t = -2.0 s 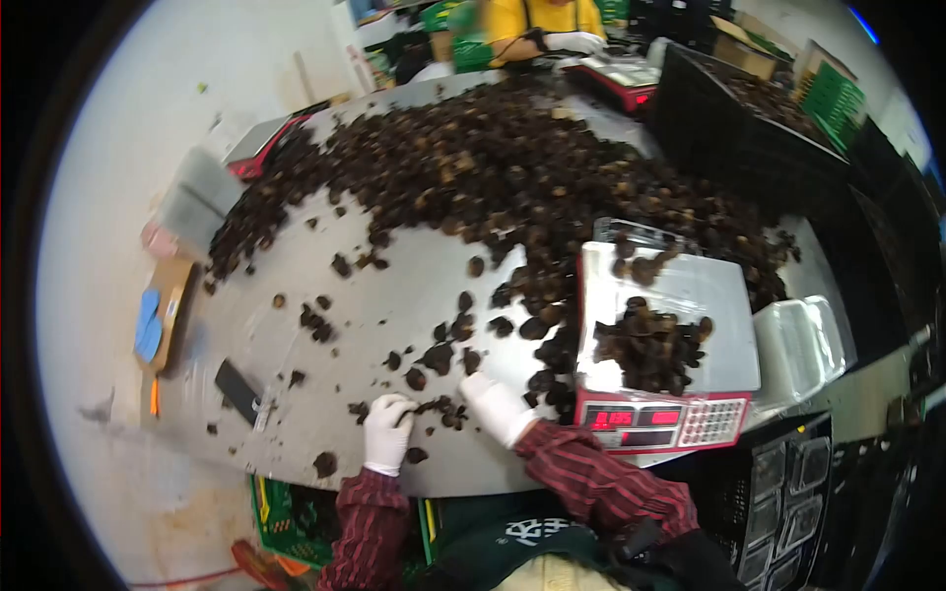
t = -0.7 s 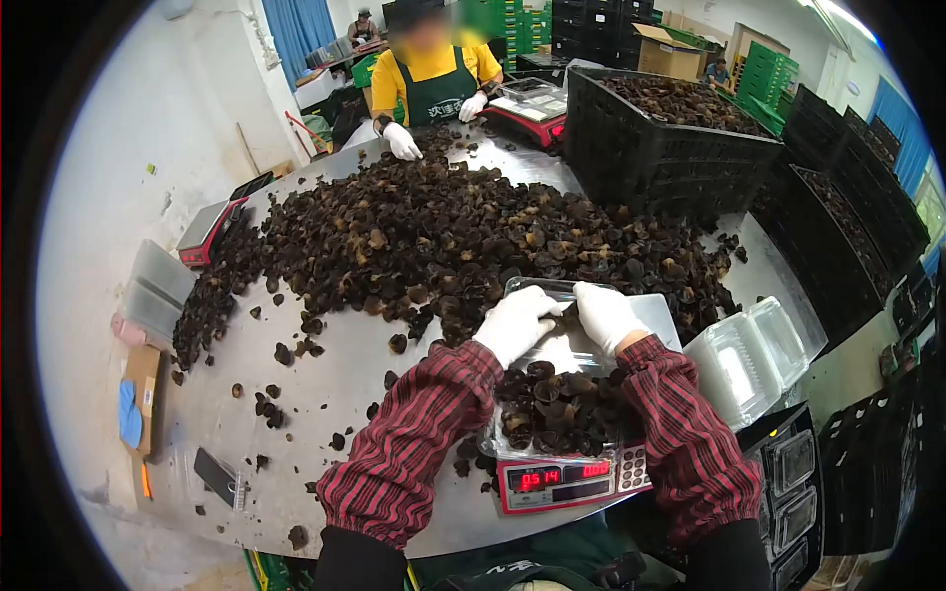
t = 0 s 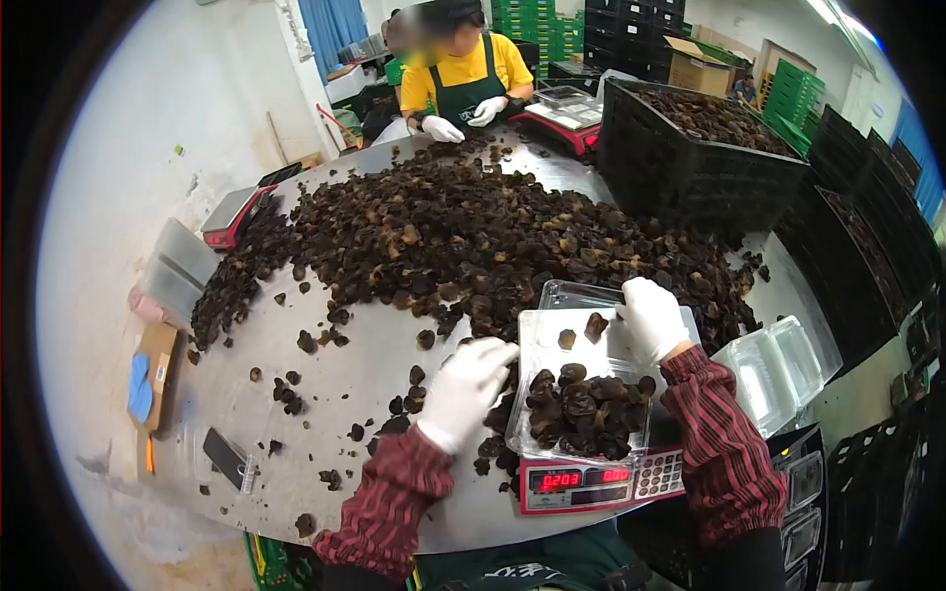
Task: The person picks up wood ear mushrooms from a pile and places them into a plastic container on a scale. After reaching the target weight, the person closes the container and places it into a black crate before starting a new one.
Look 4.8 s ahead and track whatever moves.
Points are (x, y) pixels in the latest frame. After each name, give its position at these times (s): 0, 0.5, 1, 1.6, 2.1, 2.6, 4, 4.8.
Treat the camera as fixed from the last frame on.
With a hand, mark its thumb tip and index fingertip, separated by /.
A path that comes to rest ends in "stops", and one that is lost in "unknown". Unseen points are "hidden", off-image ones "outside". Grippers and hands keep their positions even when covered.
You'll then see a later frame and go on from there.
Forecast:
clear plastic clamshell container: (582, 384) (586, 385) (591, 390) (588, 390) (590, 390) (592, 383) (646, 446) hidden
left hand: (504, 378)/(515, 351) (465, 364)/(467, 357) (574, 463)/(587, 425) (472, 440)/(475, 426) (526, 378)/(537, 364) (567, 328)/(572, 321) (548, 471)/(544, 464) (603, 546)/(616, 536)
right hand: (625, 310)/(630, 304) (624, 320)/(632, 317) (602, 324)/(610, 325) (702, 421)/(691, 431) (654, 443)/(649, 466) (652, 435)/(650, 459) (684, 496)/(680, 507) (779, 560)/(769, 561)

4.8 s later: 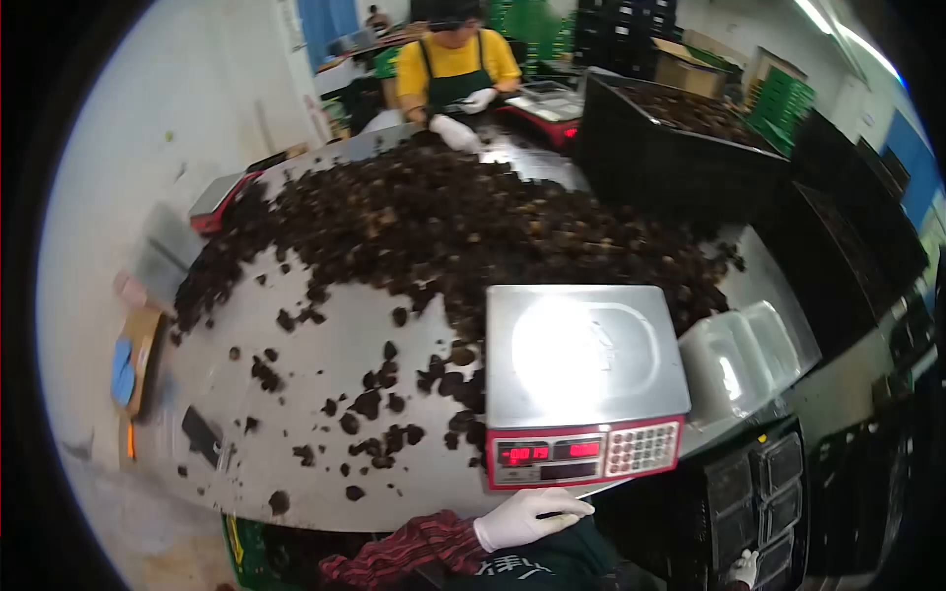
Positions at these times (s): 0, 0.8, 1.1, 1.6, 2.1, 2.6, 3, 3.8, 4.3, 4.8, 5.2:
clear plastic clamshell container: hidden hidden hidden hidden (734, 356) (760, 344) (586, 341) (561, 348) stops
handful of dark wood ear mushrooms: hidden hidden hidden hidden hidden (441, 406) (451, 434) (587, 380) (573, 371) stops
handful of dark wood ear mushrooms: hidden hidden hidden hidden hidden hidden hidden hidden (430, 412) (430, 412) (444, 399)
left hand: (573, 519)/(586, 510) (452, 419)/(466, 399) (473, 297)/(479, 272) (440, 399)/(455, 378) (417, 326)/(419, 319) (478, 454)/(476, 421) (466, 468)/(469, 445) (548, 399)/(569, 359) (402, 407)/(397, 399) (397, 460)/(392, 428) (468, 425)/(462, 382)
right hand: (761, 551)/(751, 552) (709, 370)/(722, 383) (710, 371)/(722, 385) (710, 372)/(719, 387) (716, 377)/(724, 385) (727, 370)/(735, 383) (581, 431)/(594, 410) (566, 432)/(593, 427) (450, 495)/(460, 479) (438, 461)/(443, 457) (533, 402)/(551, 379)

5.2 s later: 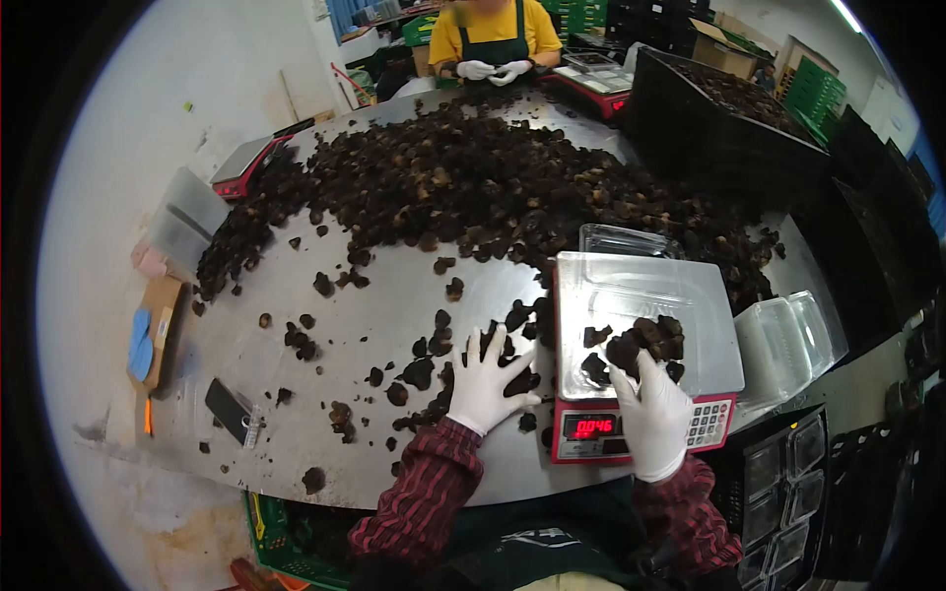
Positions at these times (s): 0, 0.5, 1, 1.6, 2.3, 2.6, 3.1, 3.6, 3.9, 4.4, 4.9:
clear plastic clamshell container: (633, 321) (629, 320) (621, 318) (617, 318) (616, 318) (619, 319) (623, 314) (629, 319) (629, 319) (651, 310) (640, 350)
handful of dark wood ear mushrooms: (503, 369) (498, 329) (636, 341) (614, 355) (614, 355) (614, 355) hidden hidden hidden hidden hidden
small bunch of dark wood ear mushrooms: hidden hidden hidden (439, 335) (444, 322) (491, 341) (630, 320) (627, 336) (627, 336) (627, 336) hidden
left hand: (529, 396)/(525, 351) (514, 332)/(509, 317) (660, 375)/(685, 344) (487, 427)/(483, 395) (467, 340)/(456, 318) (492, 354)/(491, 343) (653, 368)/(651, 353) (554, 342)/(562, 315) (556, 286)/(554, 266) (559, 262)/(554, 226) (576, 389)/(567, 373)
right hand: (617, 373)/(640, 348) (684, 362)/(684, 357) (680, 364)/(674, 365) (714, 363)/(700, 371) (706, 372)/(694, 380) (698, 365)/(689, 371) (680, 359)/(680, 359) (698, 362)/(695, 365) (686, 352)/(690, 342) (739, 344)/(717, 371) (684, 384)/(675, 396)

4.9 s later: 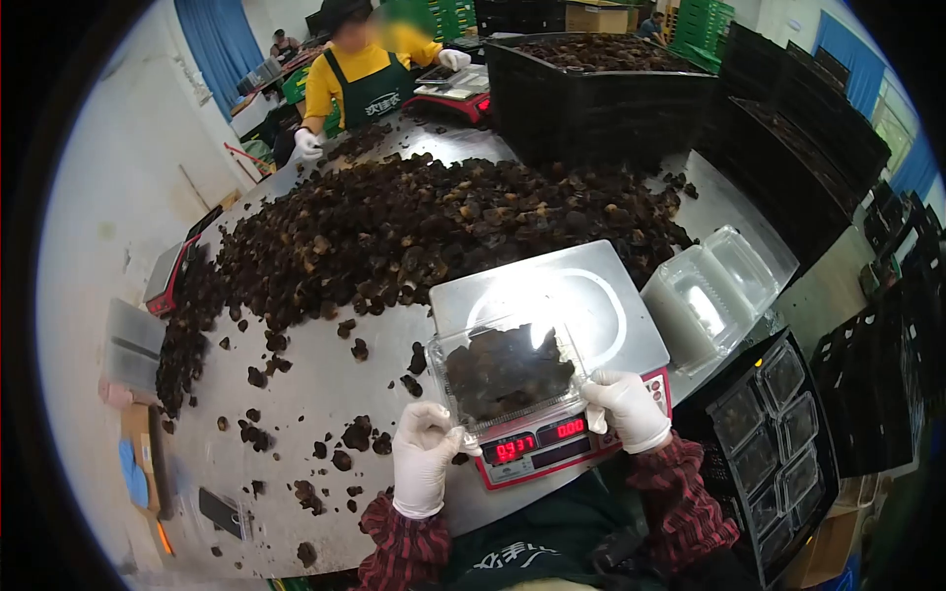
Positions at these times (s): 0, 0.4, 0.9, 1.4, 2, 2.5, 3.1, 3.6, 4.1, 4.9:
clear plastic clamshell container: (507, 375) (553, 388) (753, 433) (828, 501) (830, 495) hidden hidden hidden hidden hidden
left hand: (462, 428)/(447, 415) (469, 446)/(447, 435) (594, 510)/(597, 477) (613, 510)/(627, 494) (613, 506)/(623, 497) (560, 490)/(572, 476) (517, 258)/(538, 234) (416, 309)/(421, 282) (370, 411)/(367, 379) (406, 304)/(414, 290)
right hand: (583, 386)/(578, 401) (598, 406)/(589, 424) (758, 451)/(753, 460) (820, 512)/(803, 515) (804, 440)/(790, 448) (680, 309)/(698, 321) (676, 321)/(697, 332) (679, 318)/(699, 330) (689, 316)/(700, 322) (694, 327)/(715, 341)

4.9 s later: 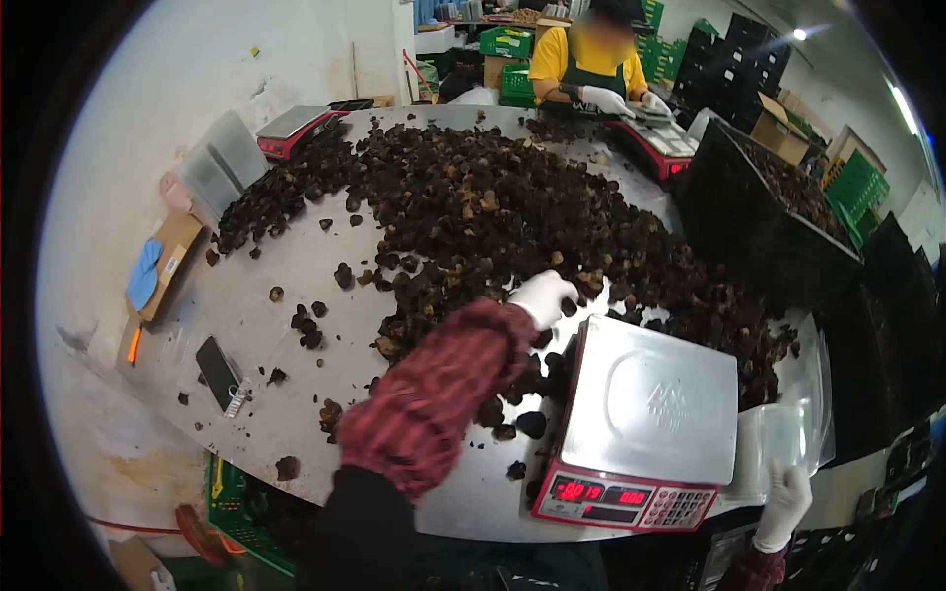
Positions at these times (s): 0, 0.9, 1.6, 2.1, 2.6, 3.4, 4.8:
clear plastic clamshell container: (783, 440) (665, 402) stops
left hand: (556, 311)/(569, 303) (482, 394)/(493, 366) (332, 471)/(332, 462) (511, 399)/(516, 379) (423, 389)/(429, 366) (477, 410)/(463, 395) (308, 477)/(304, 446)
right hand: (768, 467)/(775, 485) (473, 533)/(497, 538) (466, 515)/(483, 523) (466, 511)/(485, 520) stops

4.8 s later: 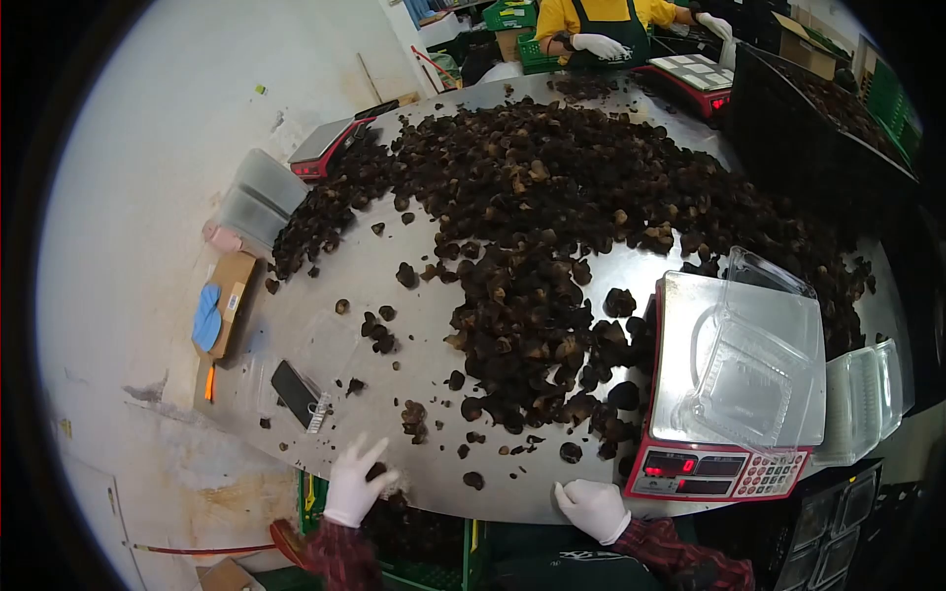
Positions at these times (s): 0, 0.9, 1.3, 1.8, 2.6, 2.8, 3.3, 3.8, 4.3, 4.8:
left hand: (394, 481)/(387, 452) (484, 319)/(485, 302) (434, 302)/(433, 276) (490, 278)/(501, 263) (479, 388)/(484, 377) (500, 349)/(502, 337) (533, 303)/(531, 293) (479, 429)/(486, 412) (385, 493)/(381, 467) (505, 404)/(515, 383)

